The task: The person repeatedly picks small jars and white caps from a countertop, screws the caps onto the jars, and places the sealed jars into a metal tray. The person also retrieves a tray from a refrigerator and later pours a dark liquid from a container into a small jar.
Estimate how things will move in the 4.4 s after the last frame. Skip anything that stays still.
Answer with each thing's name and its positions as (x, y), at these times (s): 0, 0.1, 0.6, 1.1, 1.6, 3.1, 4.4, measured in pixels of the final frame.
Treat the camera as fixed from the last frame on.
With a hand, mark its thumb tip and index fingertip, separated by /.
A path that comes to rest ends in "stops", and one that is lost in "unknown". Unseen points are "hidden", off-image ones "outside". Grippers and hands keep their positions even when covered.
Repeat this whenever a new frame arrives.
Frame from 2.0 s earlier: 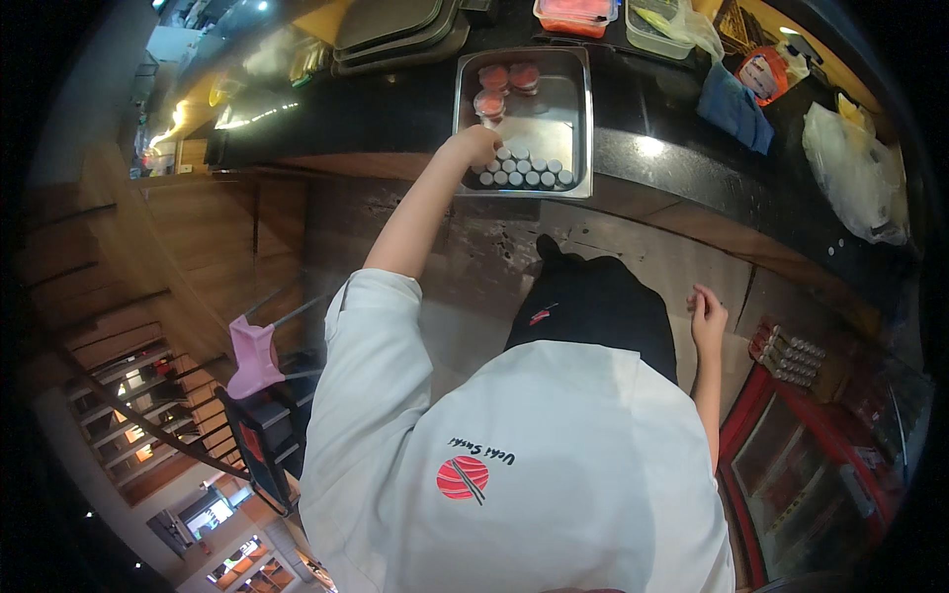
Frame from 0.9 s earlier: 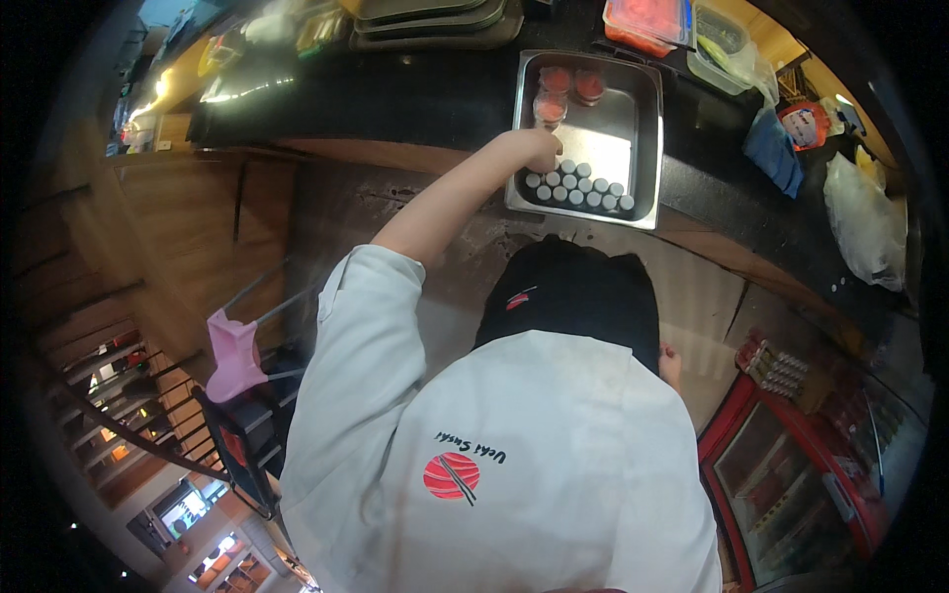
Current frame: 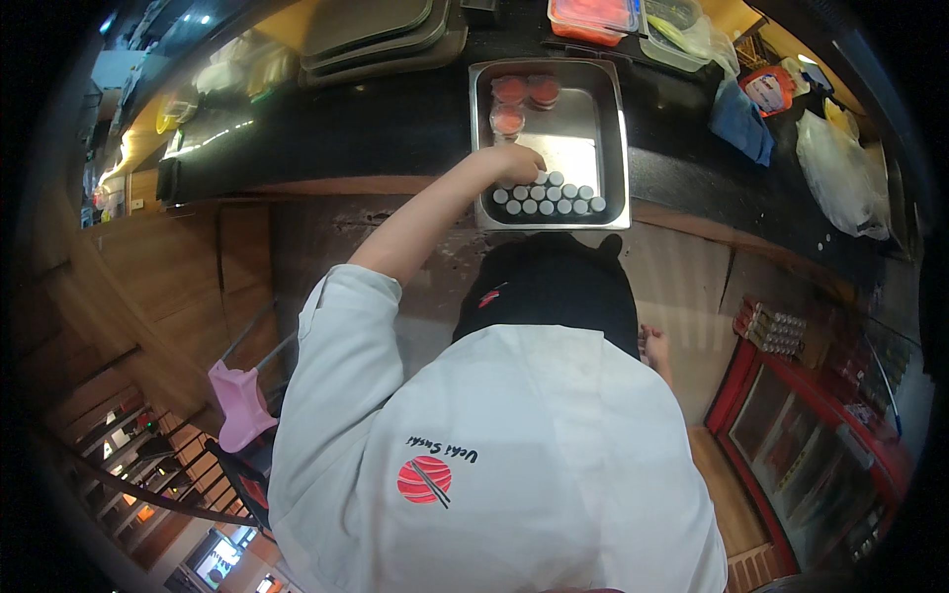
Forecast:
left hand: (526, 175)/(541, 170) (528, 176)/(544, 172) (522, 177)/(531, 175) (523, 175)/(534, 169) (520, 175)/(539, 169) (544, 167)/(547, 168) (538, 159)/(530, 163)
right hand: (647, 324)/(641, 325) (658, 314)/(652, 315) (604, 204)/(606, 177) (563, 179)/(557, 163) (592, 165)/(587, 157) (579, 181)/(564, 172) (569, 167)/(548, 156)

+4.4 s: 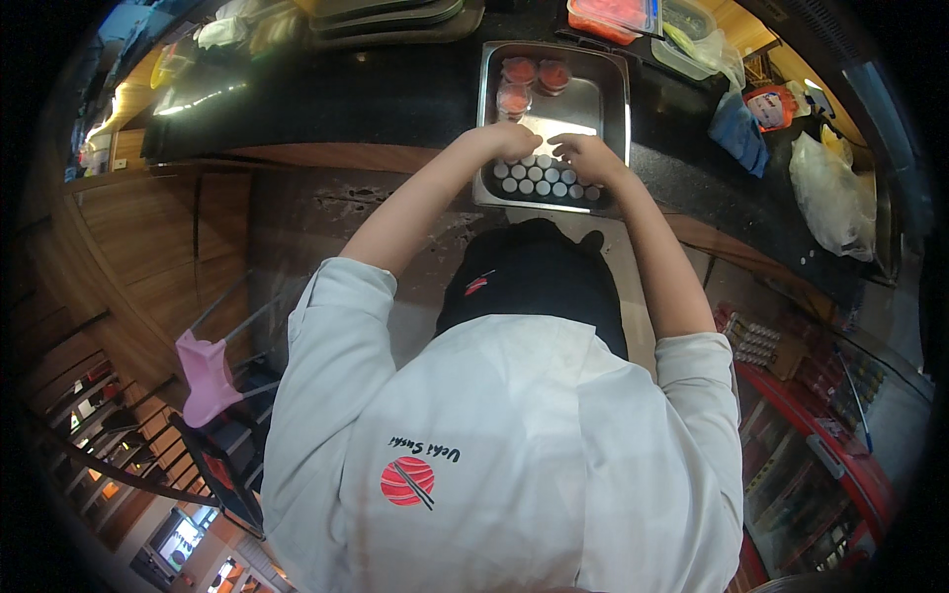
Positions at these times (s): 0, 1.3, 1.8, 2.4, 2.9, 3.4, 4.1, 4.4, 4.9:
left hand: (539, 142)/(529, 146) (391, 160)/(408, 153) (530, 161)/(533, 160) (718, 308)/(702, 295) (800, 289)/(800, 283) (841, 193)/(838, 169) (772, 137)/(769, 117) (781, 140)/(777, 137) (790, 152)/(788, 147)
right hand: (568, 153)/(549, 141) (584, 151)/(575, 135) (676, 324)/(674, 318) (668, 372)/(667, 366) (686, 372)/(684, 367) (727, 351)/(724, 346) (801, 338)/(793, 340) (849, 316)/(842, 319) (867, 286)/(861, 278)

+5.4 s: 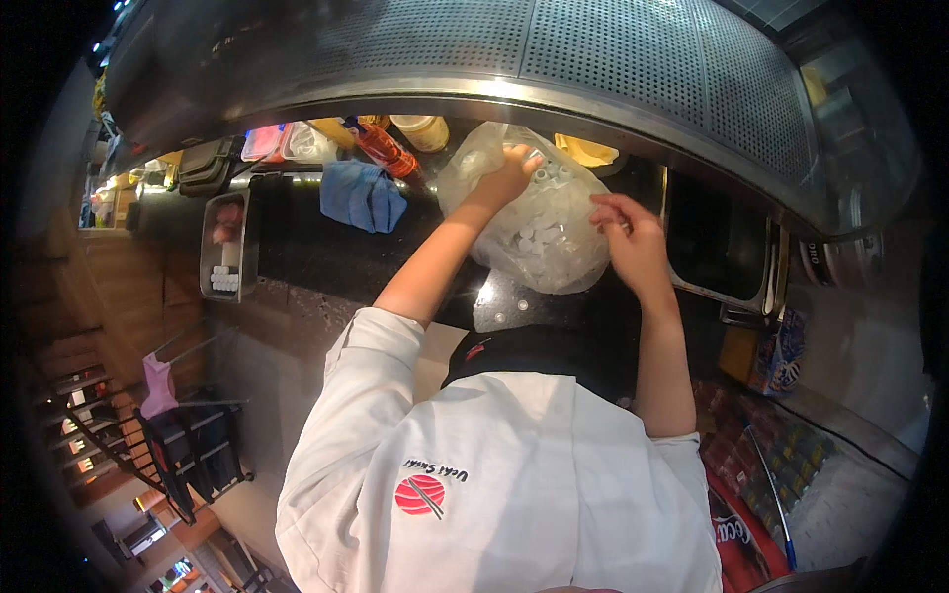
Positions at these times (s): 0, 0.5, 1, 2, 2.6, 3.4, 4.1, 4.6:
pair of small clear jars: (532, 157) hidden hidden (544, 362) (559, 328) (675, 254) (682, 262) (682, 263)
plastic measuring cup: hidden hidden hidden (709, 239) (688, 242) (731, 249) (738, 259) (738, 261)
left hand: (536, 168)/(520, 151) (539, 186)/(532, 161) (542, 190)/(535, 169) (531, 395)/(538, 372) (545, 361)/(548, 336) (671, 288)/(672, 261) (676, 294)/(677, 267) (674, 293)/(678, 266)
right hand: (600, 214)/(590, 203) (597, 157)/(606, 148) (596, 171)/(603, 155) (721, 241)/(717, 232) (706, 237)/(703, 228) (767, 262)/(765, 248) (770, 271)/(768, 254) (770, 271)/(767, 254)

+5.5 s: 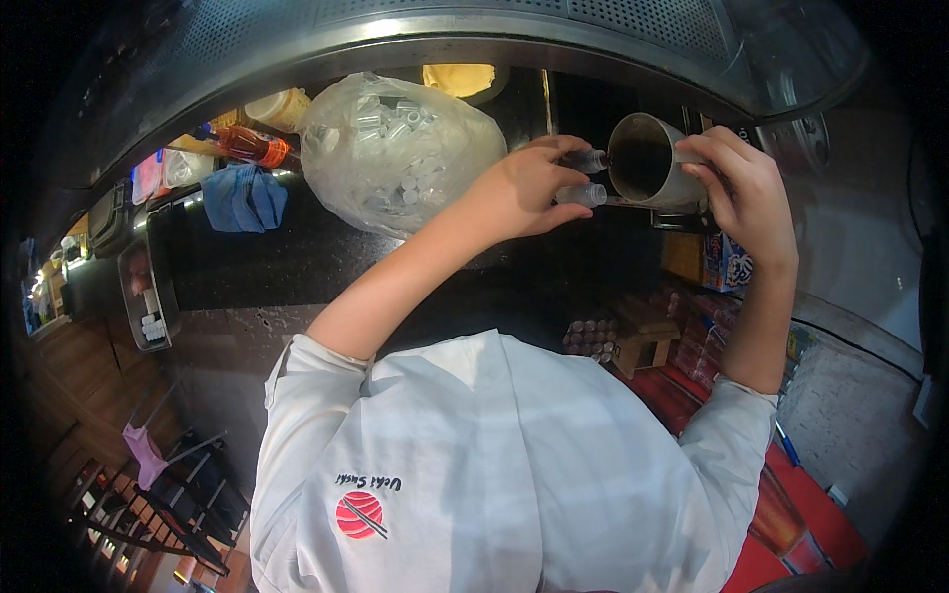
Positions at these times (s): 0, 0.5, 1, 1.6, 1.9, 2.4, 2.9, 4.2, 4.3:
pair of small clear jars: (586, 176) (586, 178) (588, 178) (587, 170) (581, 154) stops
left hand: (582, 213)/(583, 181) (584, 215)/(585, 183) (588, 216)/(589, 184) (591, 211)/(589, 177) (594, 193)/(585, 162) stops

